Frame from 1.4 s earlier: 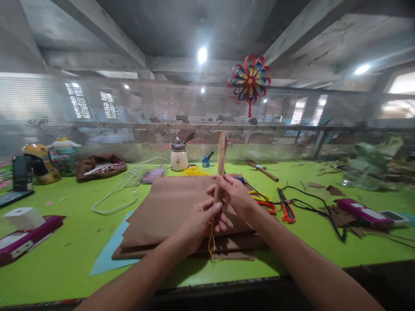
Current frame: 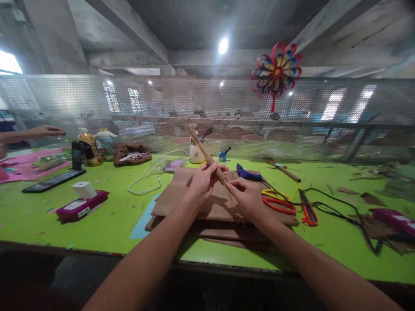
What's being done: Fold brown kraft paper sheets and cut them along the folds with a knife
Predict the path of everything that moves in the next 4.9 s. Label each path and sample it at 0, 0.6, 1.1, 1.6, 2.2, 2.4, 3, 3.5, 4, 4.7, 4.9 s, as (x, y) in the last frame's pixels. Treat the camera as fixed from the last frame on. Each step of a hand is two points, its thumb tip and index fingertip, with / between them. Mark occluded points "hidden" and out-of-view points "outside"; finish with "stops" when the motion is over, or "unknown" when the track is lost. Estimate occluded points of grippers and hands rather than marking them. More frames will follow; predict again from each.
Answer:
rolled brown paper tassel with yellow string: (208, 156) (208, 160) (209, 161) (211, 165) (214, 164) (213, 162) (216, 159) (218, 158) (216, 160) (238, 162) (243, 166)
left hand: (217, 164)/(220, 163) (215, 164)/(217, 163) (214, 166)/(216, 162) (221, 168)/(218, 169) (213, 162)/(222, 162) (217, 164)/(223, 160) (225, 167)/(225, 161) (223, 167)/(226, 161) (220, 163)/(222, 159) (237, 174)/(243, 171) (241, 178)/(246, 177)
right hand: (227, 185)/(226, 188) (233, 184)/(235, 190) (232, 189)/(235, 194) (224, 198)/(227, 203) (223, 205)/(227, 208) (228, 205)/(233, 207) (235, 210)/(237, 213) (231, 211)/(234, 214) (229, 192)/(228, 195) (252, 164)/(250, 167) (257, 161)/(254, 162)

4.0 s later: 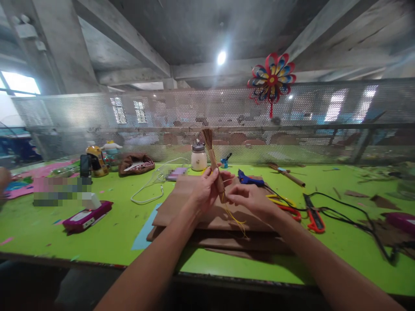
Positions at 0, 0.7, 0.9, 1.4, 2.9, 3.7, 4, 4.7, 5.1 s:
rolled brown paper tassel with yellow string: (215, 167) (236, 168) (242, 172) (247, 176) (240, 176) (241, 175) (241, 172) (214, 173) (209, 171)
left hand: (219, 170)/(221, 166) (235, 181)/(242, 177) (240, 185)/(246, 183) (242, 189)/(245, 190) (238, 185)/(242, 184) (238, 182)/(245, 184) (240, 183)/(246, 184) (215, 170)/(219, 171) (211, 170)/(215, 167)
right hand: (229, 199)/(228, 201) (250, 170)/(249, 173) (255, 166)/(253, 168) (257, 169)/(256, 171) (256, 169)/(258, 171) (251, 172)/(252, 175) (251, 171)/(253, 173) (222, 202)/(225, 207) (223, 204)/(231, 216)

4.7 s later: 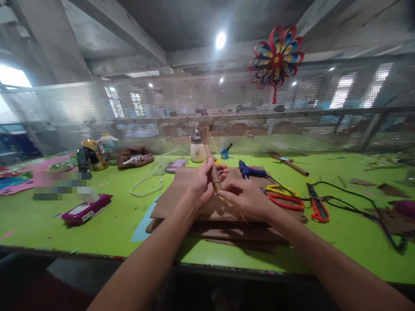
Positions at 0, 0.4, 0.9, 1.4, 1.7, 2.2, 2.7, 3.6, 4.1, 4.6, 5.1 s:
rolled brown paper tassel with yellow string: (212, 164) (207, 162) (204, 162) (213, 158) (233, 158) (217, 165) (211, 160) (202, 160) (201, 153) (199, 145) (197, 172)
left hand: (213, 161)/(218, 162) (209, 161)/(213, 158) (205, 159)/(211, 157) (219, 161)/(218, 160) (237, 172)/(235, 172) (218, 162)/(223, 157) (217, 162)/(215, 158) (209, 164)/(209, 161) unknown
right hand: (221, 194)/(224, 199) (222, 196)/(230, 208) (229, 205)/(243, 211) (236, 176)/(235, 181) (268, 156)/(263, 152) (213, 191)/(215, 176) (215, 189)/(219, 198) (217, 191)/(216, 201) (229, 190)/(231, 196) (213, 183)/(212, 169) (219, 198)/(220, 202)

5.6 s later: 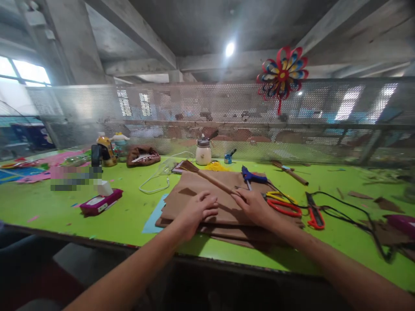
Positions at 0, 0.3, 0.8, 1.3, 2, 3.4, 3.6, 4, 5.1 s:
rolled brown paper tassel with yellow string: (211, 180) (214, 187) (214, 191) (211, 189) (208, 189) (206, 192) (209, 199) stops
left hand: (217, 195)/(215, 193) (208, 164)/(205, 167) (230, 202)/(232, 199) (225, 198)/(226, 195) (224, 192)/(222, 195) (228, 190)/(220, 190) (222, 177)/(218, 182) (226, 180)/(220, 187) (218, 236)/(225, 219)
right hand: (233, 196)/(235, 203) (238, 198)/(241, 205) (240, 201)/(238, 203) (241, 198)/(242, 203) (275, 179)/(274, 182) (303, 167)/(305, 173) (287, 172)/(289, 178) (257, 191)/(255, 194) (273, 248)/(270, 254)

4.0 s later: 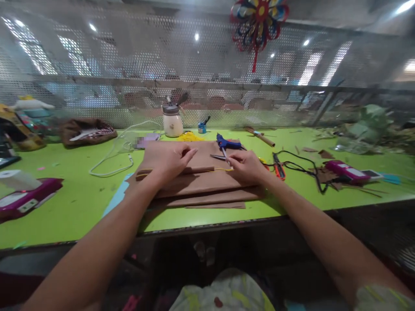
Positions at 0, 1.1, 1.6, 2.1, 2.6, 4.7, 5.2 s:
stack of large brown kraft paper sheets: (191, 168) (188, 176) (188, 172) (187, 173) (187, 167) (188, 161) (188, 160)
left hand: (195, 152)/(190, 160) (191, 209)/(198, 191) (188, 191)/(199, 189) (185, 190)/(196, 185) (180, 195)/(194, 184) unknown
right hand: (228, 159)/(227, 163) (243, 208)/(241, 213) (242, 198)/(241, 204) (242, 188)/(240, 191) (242, 180)/(242, 185) (228, 166)/(229, 169) (226, 163)/(227, 167)

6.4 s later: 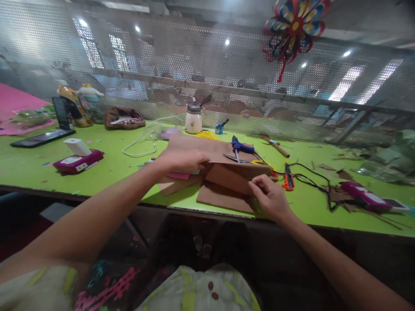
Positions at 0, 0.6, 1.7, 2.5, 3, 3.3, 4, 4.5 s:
stack of large brown kraft paper sheets: (204, 152) (204, 153) (199, 163) (203, 158) stops
small brown kraft paper piece: (230, 179) (225, 173) (259, 157) (221, 203) (222, 201) (226, 209) (227, 190) (242, 208)
left hand: (202, 169)/(211, 171) (201, 168)/(204, 171) (197, 194)/(203, 185) (202, 177)/(204, 177) (198, 186)/(211, 178) (202, 185)/(212, 175) (213, 187)/(219, 182) (217, 197)/(227, 194)
right hand: (249, 187)/(250, 190) (238, 178)/(244, 172) (271, 171)/(269, 168) (248, 216)/(236, 220) (249, 203)/(239, 207) (260, 220)/(246, 217) (258, 209)/(248, 206) (263, 203)/(253, 187)

